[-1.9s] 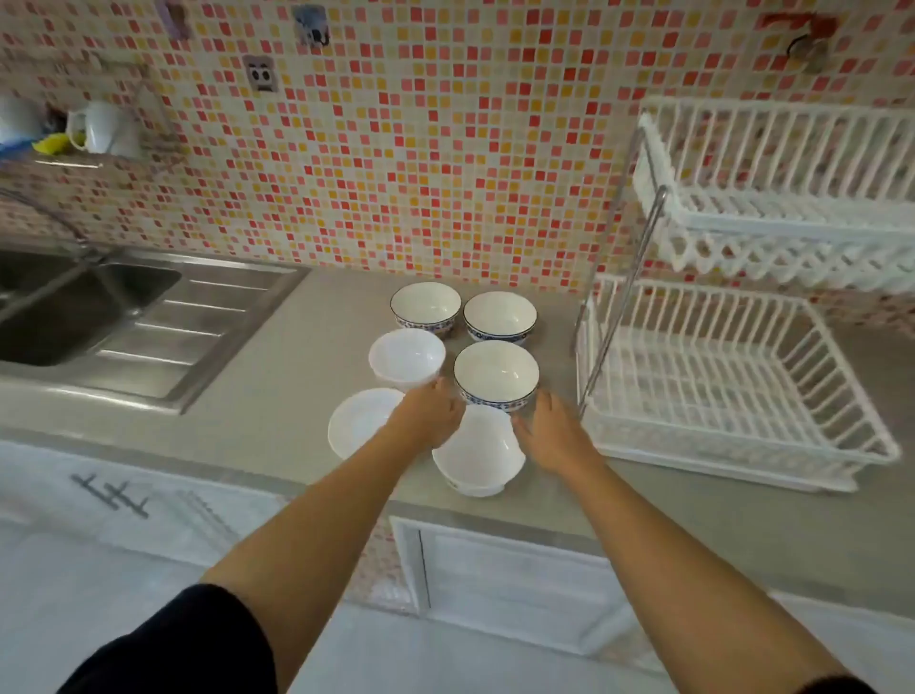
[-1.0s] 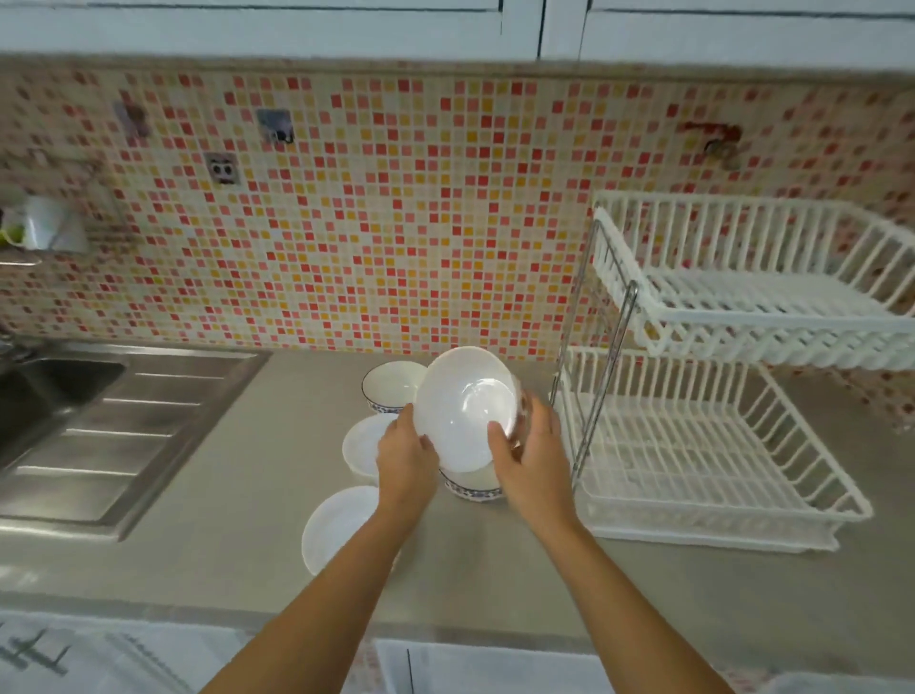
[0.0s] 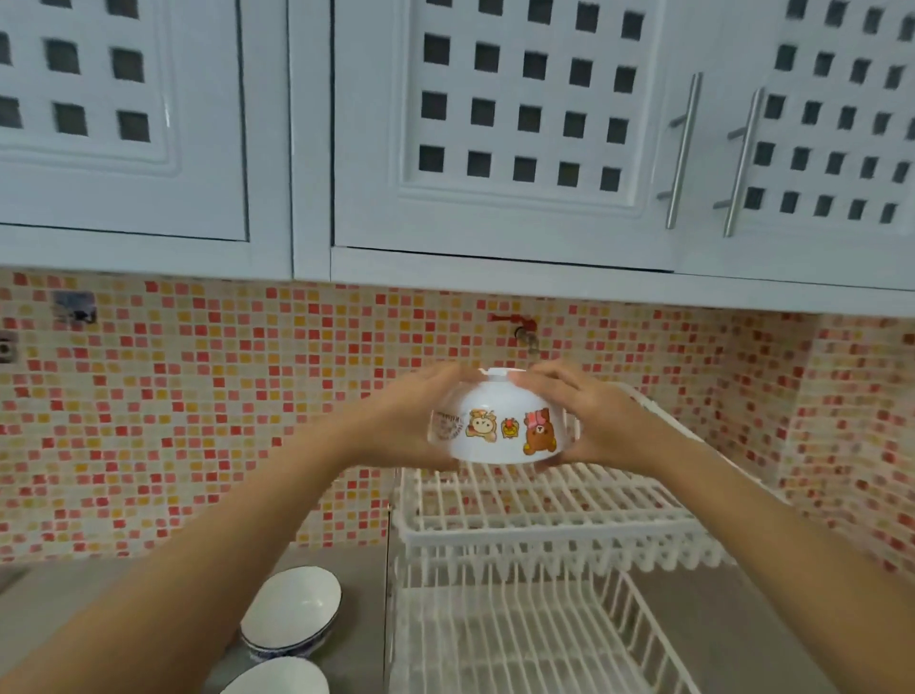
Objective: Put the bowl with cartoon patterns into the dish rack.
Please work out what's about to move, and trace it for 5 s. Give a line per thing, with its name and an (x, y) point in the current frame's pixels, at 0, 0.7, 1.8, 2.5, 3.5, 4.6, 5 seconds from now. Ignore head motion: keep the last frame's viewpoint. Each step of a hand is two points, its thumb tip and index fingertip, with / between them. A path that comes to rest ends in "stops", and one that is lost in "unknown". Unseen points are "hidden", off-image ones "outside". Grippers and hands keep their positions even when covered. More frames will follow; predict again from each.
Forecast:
white bowl with cartoon bears: (499, 419) (490, 461) (479, 459) (479, 459) (479, 459) hidden hidden
white bowl with cartoon bears: outside outside outside outside (483, 398) (511, 449) (512, 455)
left hand: (467, 460)/(487, 374) (460, 492)/(480, 431) outside outside (444, 440)/(467, 336) (490, 488)/(483, 428) (448, 418)/(435, 369)
right hand: (530, 473)/(502, 373) (510, 489)/(506, 440) outside outside (492, 448)/(477, 326) (503, 458)/(501, 418) (472, 403)/(476, 370)

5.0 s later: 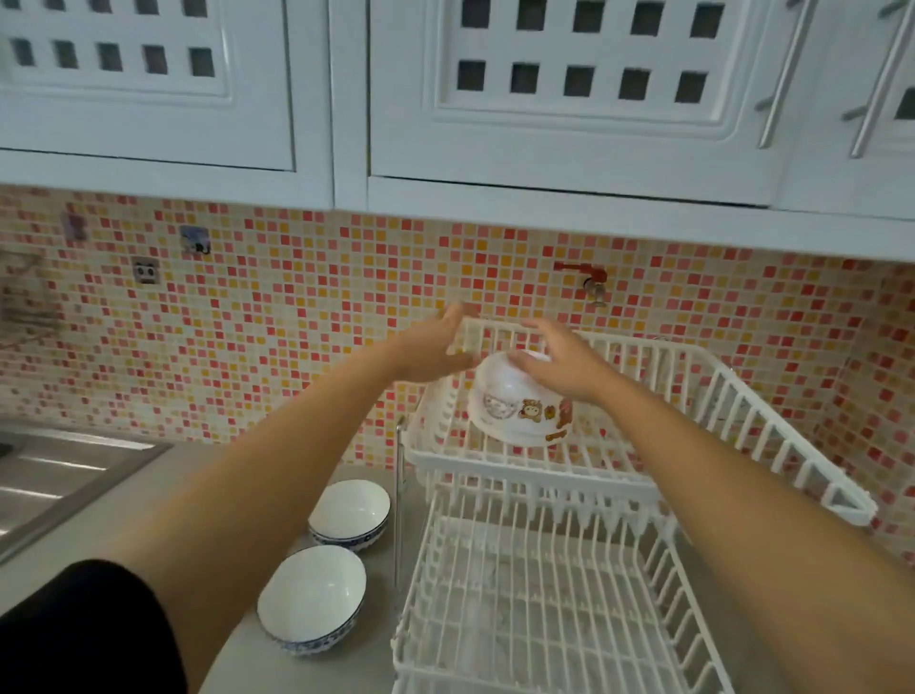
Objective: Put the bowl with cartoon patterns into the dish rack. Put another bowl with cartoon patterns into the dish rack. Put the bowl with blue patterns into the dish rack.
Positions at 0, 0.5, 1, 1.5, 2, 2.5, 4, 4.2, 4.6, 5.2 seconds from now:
white bowl with cartoon bears: (520, 399) (480, 381) stops
white bowl with colorful bear and greenery cartoon: (227, 576) (227, 576) (229, 588) (223, 518) (365, 372) (493, 321) (528, 405) (520, 408) stops
left hand: (470, 359)/(467, 311) (191, 432)/(190, 410) (175, 571)/(159, 566) (137, 518)/(156, 506) (303, 349)/(304, 320) (410, 291)/(427, 228) (496, 430)/(508, 351) (422, 343)/(425, 298) (272, 409)/(274, 382) (266, 601)/(252, 605)
right hand: (496, 347)/(509, 315) (231, 432)/(256, 406) (242, 563)/(266, 555) (228, 482)/(255, 496) (328, 351)/(365, 340) (504, 387)/(532, 272) (550, 427)/(555, 343) (471, 342)/(496, 290) (316, 409)/(364, 381) (323, 620)/(333, 650)

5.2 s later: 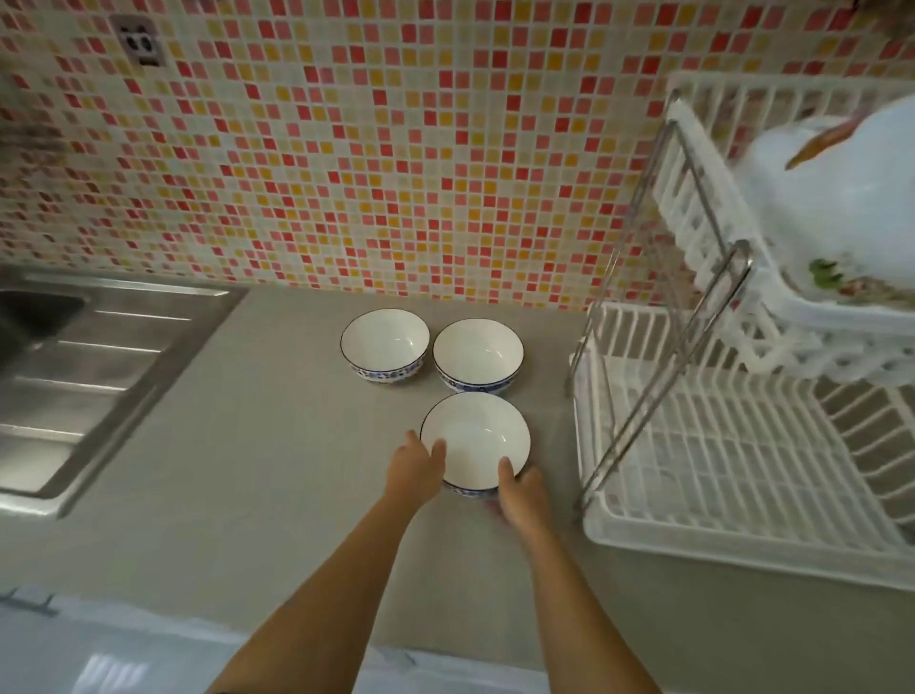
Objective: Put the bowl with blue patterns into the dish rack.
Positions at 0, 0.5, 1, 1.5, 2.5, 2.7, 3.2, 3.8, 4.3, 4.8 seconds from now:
bowl with blue floral pattern: (475, 442) (461, 372) (666, 8) outside outside outside outside outside outside outside
left hand: (437, 445)/(417, 446) (399, 385)/(403, 374) (504, 12)/outside outside outside outside outside outside outside (497, 178)/(467, 140)
right hand: (495, 459)/(500, 478) (497, 413)/(494, 378) (797, 87)/outside outside outside outside outside outside outside (598, 186)/(611, 89)

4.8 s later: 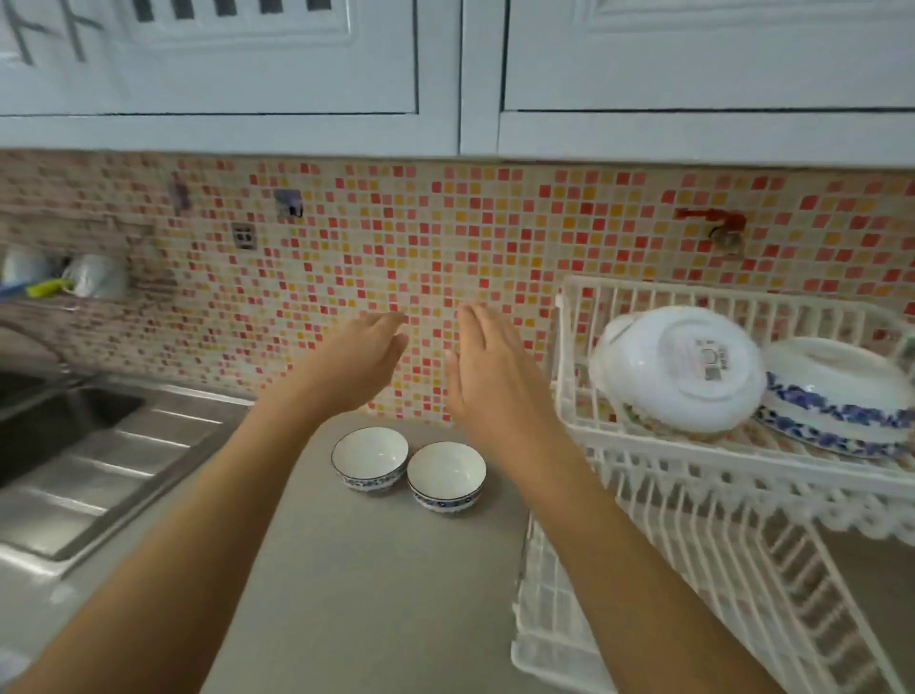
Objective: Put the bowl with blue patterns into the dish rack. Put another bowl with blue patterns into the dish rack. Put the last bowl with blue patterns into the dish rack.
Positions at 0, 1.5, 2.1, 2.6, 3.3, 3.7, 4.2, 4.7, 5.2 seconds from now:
bowl with dark blue patterned bands: (446, 477) (421, 422) (332, 379) (425, 299) outside (897, 368) (838, 382) (826, 387) (826, 387)
left hand: (401, 340)/(396, 317) (387, 432)/(390, 425) (295, 364)/(319, 337) (416, 367)/(402, 215) (906, 412)/(886, 259) (890, 414)/(842, 313) (853, 411)/(797, 344) (788, 284)/(759, 263) (393, 313)/(378, 308)
right hand: (445, 349)/(460, 300) (459, 426)/(469, 407) (333, 406)/(385, 350) (436, 386)/(514, 218) outside outside (891, 424)/(849, 337) (830, 299)/(846, 241) (431, 302)/(453, 278)

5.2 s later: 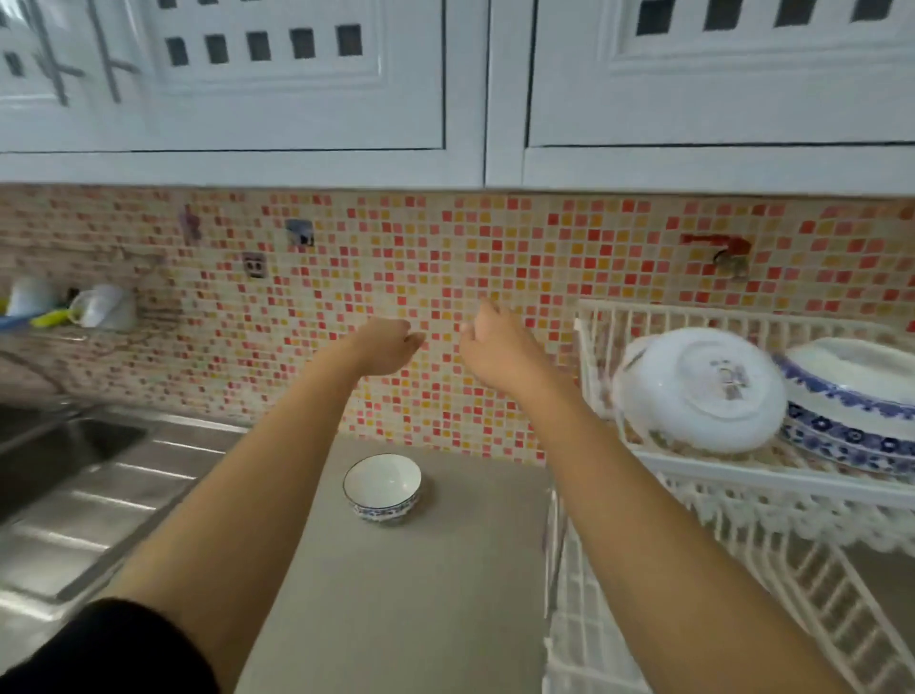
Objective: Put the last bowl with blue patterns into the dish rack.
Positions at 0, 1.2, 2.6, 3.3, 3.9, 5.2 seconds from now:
bowl with blue floral pattern: (383, 486) (379, 476) outside outside outside outside
left hand: (417, 338)/(400, 333) (345, 453)/(343, 445) outside (904, 472)/outside outside (795, 367)/(744, 289)
right hand: (460, 327)/(478, 302) (413, 490)/(420, 465) outside outside outside outside

